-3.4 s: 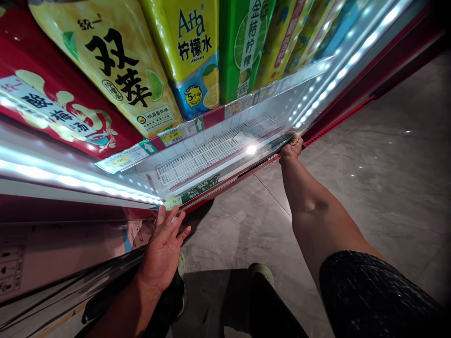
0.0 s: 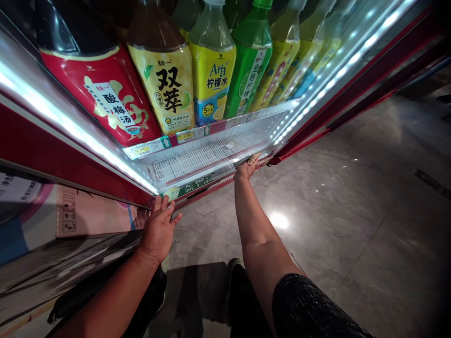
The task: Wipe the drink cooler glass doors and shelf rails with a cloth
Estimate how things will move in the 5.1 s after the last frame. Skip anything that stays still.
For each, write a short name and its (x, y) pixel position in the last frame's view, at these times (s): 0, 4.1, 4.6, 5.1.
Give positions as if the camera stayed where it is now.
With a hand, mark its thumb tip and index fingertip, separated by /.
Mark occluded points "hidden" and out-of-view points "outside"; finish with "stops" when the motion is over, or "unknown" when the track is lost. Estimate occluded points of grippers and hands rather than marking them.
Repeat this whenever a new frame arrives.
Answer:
beige cleaning cloth: (250, 160) (186, 189) (179, 189) (171, 189)
left hand: (172, 206)/(162, 191) (162, 211)/(148, 198) (160, 212)/(148, 196) (162, 210)/(151, 193)
right hand: (246, 161)/(259, 155) (173, 192)/(196, 183) unknown

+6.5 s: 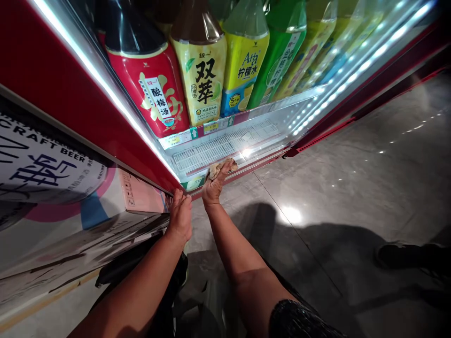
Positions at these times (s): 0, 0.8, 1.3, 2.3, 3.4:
beige cleaning cloth: (219, 169) (233, 163) (239, 164) (254, 157) hidden
left hand: (189, 195)/(179, 186) (194, 194)/(182, 183) (198, 193)/(183, 181) (202, 192)/(184, 181) (203, 192)/(192, 180)
right hand: (211, 171)/(229, 161) (227, 164)/(244, 156) (232, 164)/(249, 158) (248, 158)/(263, 152) unknown

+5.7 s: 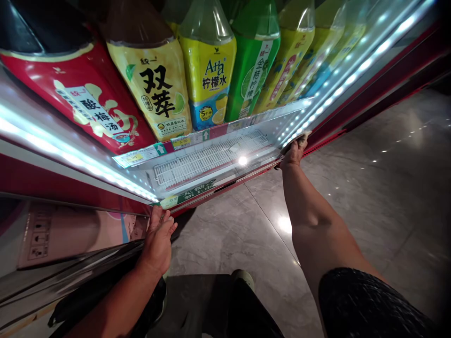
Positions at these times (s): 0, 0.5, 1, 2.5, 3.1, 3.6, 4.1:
beige cleaning cloth: hidden hidden hidden (269, 153) (256, 162) (245, 165) (234, 172)
left hand: (172, 215)/(159, 202) (173, 214)/(162, 200) (174, 214)/(161, 200) (167, 216)/(151, 202) (161, 216)/(141, 206) (162, 218)/(142, 204) (160, 219)/(145, 204)

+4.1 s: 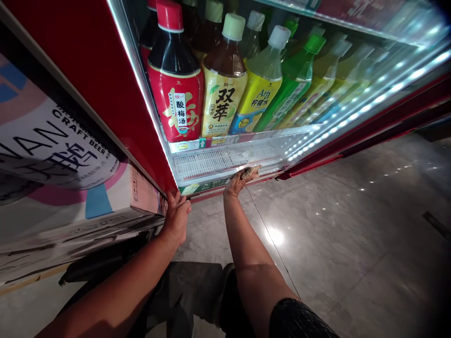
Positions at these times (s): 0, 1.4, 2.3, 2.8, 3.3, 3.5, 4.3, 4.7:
beige cleaning cloth: (249, 174) (221, 178) (200, 183) (199, 181) (193, 182) (193, 181) (212, 176) (224, 175)
right hand: (243, 170)/(257, 170) (210, 179)/(225, 170) (195, 189)/(206, 176) (189, 189)/(193, 178) (186, 189)/(186, 179) (187, 188)/(188, 177) (206, 181)/(218, 169) (215, 177)/(233, 168)

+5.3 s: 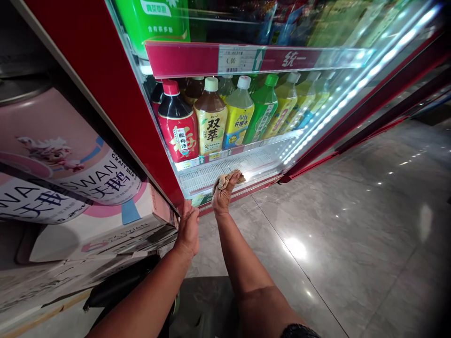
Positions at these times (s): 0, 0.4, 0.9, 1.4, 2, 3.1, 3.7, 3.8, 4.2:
beige cleaning cloth: (229, 179) (237, 176) (244, 178) (250, 173) (260, 172) (275, 168) (281, 167) (280, 167) (285, 165)
right hand: (222, 183)/(238, 175) (230, 179)/(244, 172) (235, 177)/(250, 173) (245, 172)/(259, 168) (253, 170)/(266, 170) (270, 166)/(280, 165) (276, 166)/(285, 164) (276, 167)/(285, 165) (280, 165)/(289, 162)

